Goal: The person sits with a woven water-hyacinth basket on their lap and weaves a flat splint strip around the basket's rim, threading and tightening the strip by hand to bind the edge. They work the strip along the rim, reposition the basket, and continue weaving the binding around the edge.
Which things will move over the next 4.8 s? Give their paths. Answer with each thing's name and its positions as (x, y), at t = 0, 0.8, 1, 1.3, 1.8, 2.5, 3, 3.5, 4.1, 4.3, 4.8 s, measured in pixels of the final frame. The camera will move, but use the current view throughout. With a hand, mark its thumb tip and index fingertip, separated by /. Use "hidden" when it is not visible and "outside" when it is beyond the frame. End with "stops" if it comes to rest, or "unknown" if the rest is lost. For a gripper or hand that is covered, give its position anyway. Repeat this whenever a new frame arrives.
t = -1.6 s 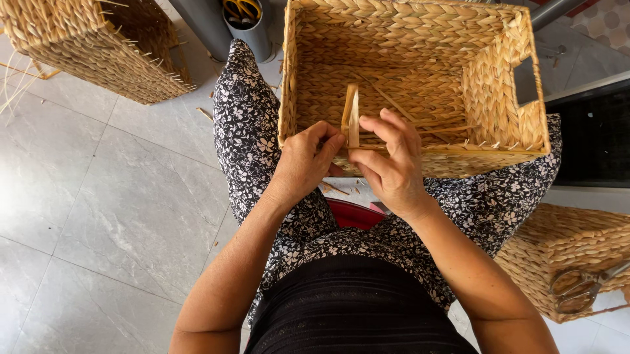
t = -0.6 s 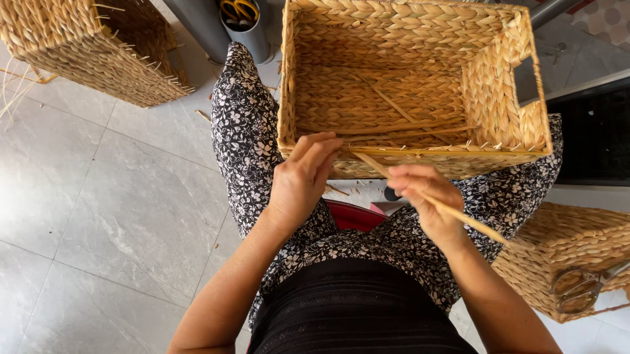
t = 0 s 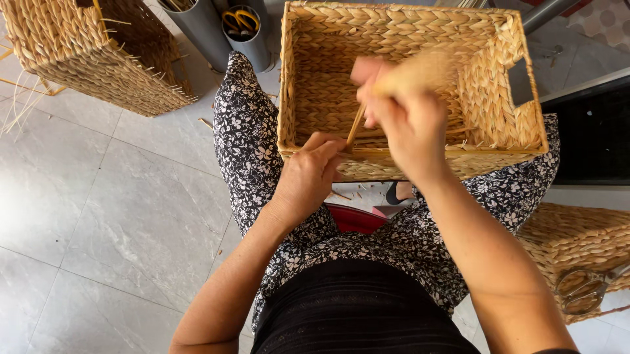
rectangular woven water-hyacinth basket: (408, 90) (409, 85) (410, 84) (410, 83) (410, 78) (412, 83) (420, 79) (412, 79) (405, 75) (409, 75) (412, 76)
flat tan binding strip: (379, 90) (366, 98) (365, 98) (360, 102) (354, 115) (344, 201) (417, 196) (418, 161) (376, 74) (380, 88) (377, 96)
left hand: (339, 163)/(344, 148) (353, 154)/(346, 146) (352, 153)/(343, 147) (352, 151)/(340, 137) (351, 138)/(346, 140) (353, 139)/(348, 143) (355, 144)/(354, 138) (349, 145)/(358, 140) (357, 145)/(356, 136) (362, 144)/(357, 137) (366, 143)/(359, 138)
right hand: (364, 95)/(368, 76) (370, 78)/(359, 89) (370, 77)/(358, 90) (365, 82)/(354, 96) (373, 128)/(374, 115) (374, 184)/(363, 171) (395, 183)/(396, 181) (385, 148)/(379, 145) (385, 60)/(383, 58) (391, 58)/(396, 59) (383, 74)/(378, 78)

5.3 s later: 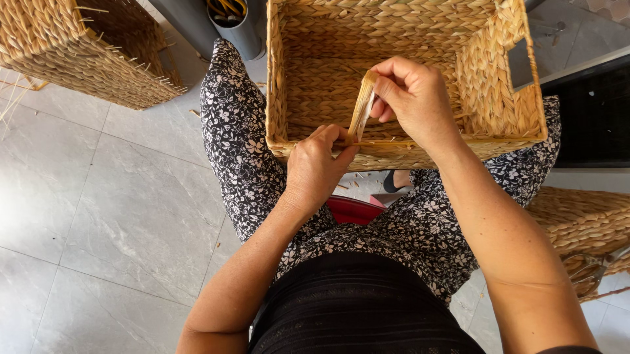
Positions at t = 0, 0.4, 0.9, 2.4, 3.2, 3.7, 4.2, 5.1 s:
rectangular woven water-hyacinth basket: (402, 75) (401, 75) (401, 76) (406, 75) (407, 72) (414, 68) (413, 70) (420, 68)
flat tan binding strip: (364, 100) (353, 118) (359, 115) (373, 193) (370, 92) (368, 99) (369, 103) (382, 186)
left hand: (355, 148)/(346, 142) (348, 150)/(343, 139) (349, 134)/(346, 140) (336, 156)/(352, 140) (360, 144)/(354, 138) (365, 140)/(354, 132) (363, 144)/(351, 133) (370, 132)/(362, 135)
right hand: (371, 77)/(366, 81) (359, 112)/(357, 114) (357, 161)/(361, 157) (357, 176)/(358, 169) (373, 75)/(373, 70) (374, 81)/(364, 80) (371, 89)/(364, 92) (391, 214)/(386, 210)

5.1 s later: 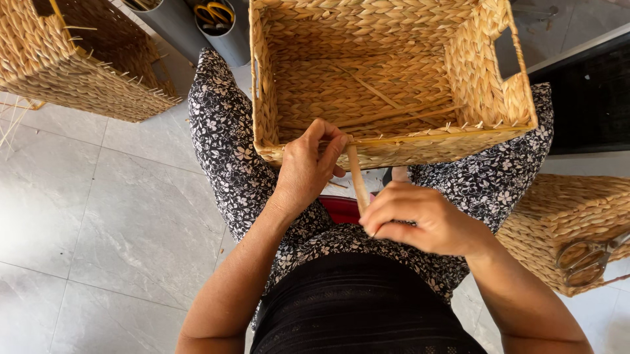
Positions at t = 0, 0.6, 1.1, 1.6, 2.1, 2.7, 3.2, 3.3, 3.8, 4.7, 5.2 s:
rectangular woven water-hyacinth basket: (388, 72) (391, 76) (385, 75) (380, 70) (388, 72) (389, 72) (391, 72) (393, 71) (398, 69) (398, 57) (398, 56)
flat tan binding strip: (360, 192) (410, 177) (370, 100) (360, 93) (364, 109) (361, 128) (364, 124) (370, 144) (386, 175) (386, 147) (373, 90)
left hand: (344, 139)/(338, 142) (340, 154)/(345, 146) (347, 150)/(347, 144) (352, 143)/(349, 138) (360, 146)/(353, 139) (353, 149)/(349, 139) (355, 134)/(353, 138) (358, 133)/(355, 135) (363, 130)/(358, 138) (354, 136)/(364, 122) (367, 134)/(359, 126)
right hand: (372, 219)/(366, 216) (388, 181)/(380, 174) (356, 118)/(360, 87) (367, 75)/(361, 70) (368, 94)/(358, 91) (367, 123)/(365, 124) (365, 162)/(369, 155) (376, 180)/(379, 173) (380, 166)/(372, 159) (369, 135)/(367, 128) (375, 69)/(369, 60)

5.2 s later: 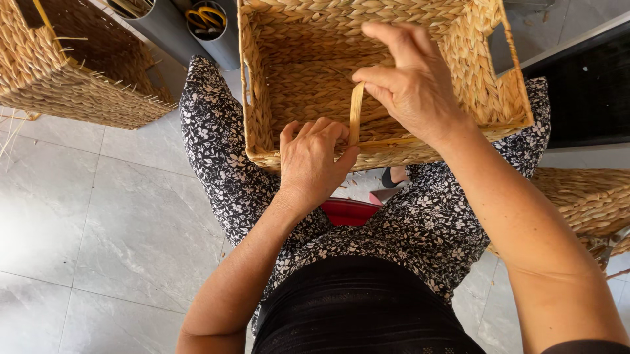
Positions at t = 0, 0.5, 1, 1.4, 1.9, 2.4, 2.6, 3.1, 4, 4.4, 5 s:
rectangular woven water-hyacinth basket: (379, 72) (386, 71) (387, 73) (384, 74) (388, 69) (390, 68) (385, 66) (380, 66) (390, 70) (388, 71) (401, 69)
flat tan binding strip: (356, 106) (362, 116) (364, 130) (366, 130) (395, 176) (404, 175) (385, 117) (368, 109) (377, 128) (374, 131) (400, 164)
left hand: (353, 149)/(344, 142) (359, 149)/(347, 135) (356, 145)/(349, 141) (357, 139)/(348, 139) (363, 143)/(359, 136) (360, 145)/(366, 137) (365, 143)/(362, 137) (362, 144)/(354, 134) (372, 141)/(365, 135) (370, 134)/(360, 132) (381, 138)/(371, 136)
right hand: (357, 85)/(350, 77) (367, 102)/(356, 98) (372, 125)/(365, 115) (362, 160)/(368, 151) (399, 168)/(387, 158) (392, 174)/(391, 167) (382, 121)/(384, 98) (373, 94)/(364, 91) (383, 121)/(373, 113) (377, 161)/(384, 155) (398, 168)/(394, 162)

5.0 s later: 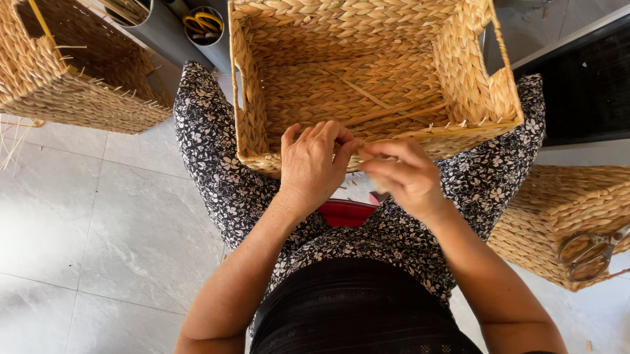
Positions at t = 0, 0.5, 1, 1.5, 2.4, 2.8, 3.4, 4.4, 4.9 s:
rectangular woven water-hyacinth basket: (369, 73) (360, 70) (358, 75) (365, 70) (364, 67) (369, 71) (374, 68) (374, 67) (383, 65)
flat tan binding strip: (372, 167) (359, 158) (354, 119) (359, 123) (364, 130) (385, 151) (393, 152) (380, 119) (379, 122)
left hand: (353, 142)/(344, 140) (351, 148)/(347, 138) (347, 145)/(343, 141) (361, 147)/(348, 138) (351, 128)/(345, 134) (361, 130)/(352, 136) (361, 143)/(360, 136) (372, 141)/(365, 129) (379, 142)/(367, 122)
right hand: (371, 171)/(365, 166) (358, 151)/(354, 148) (360, 106)/(355, 101) (367, 114)/(360, 109) (378, 139)/(378, 123) (390, 162)/(397, 158) (397, 159)/(395, 153) (383, 108)/(380, 103) (381, 110)/(377, 107)

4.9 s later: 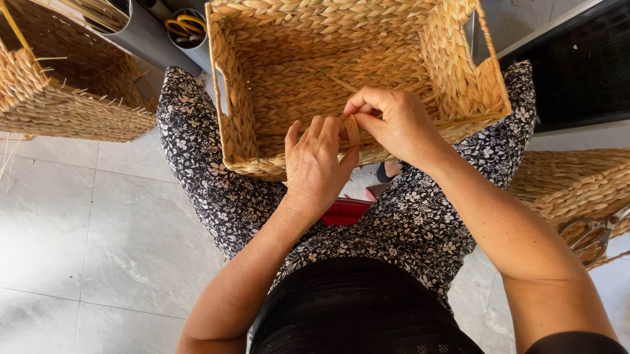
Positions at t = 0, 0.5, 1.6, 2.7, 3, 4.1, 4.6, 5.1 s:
rectangular woven water-hyacinth basket: (351, 72) (346, 73) (345, 69) (350, 59) (354, 60) (368, 60) (356, 60) (357, 59)
flat tan binding strip: (351, 129) (351, 129) (358, 131) (378, 115) (375, 110) (378, 128) (368, 129) (380, 118)
left hand: (353, 149)/(340, 129) (348, 149)/(340, 139) (350, 138)/(343, 135) (353, 131)/(355, 126) (365, 130)/(357, 127) (384, 137)/(367, 119) (376, 136)/(360, 115) (372, 126)/(365, 120)
right hand: (354, 116)/(349, 114) (355, 117)/(352, 114) (369, 133)/(364, 125) (384, 107)/(395, 109) (378, 96)/(370, 85) (388, 120)/(386, 114) (379, 129)/(379, 121) (386, 125)/(387, 122)

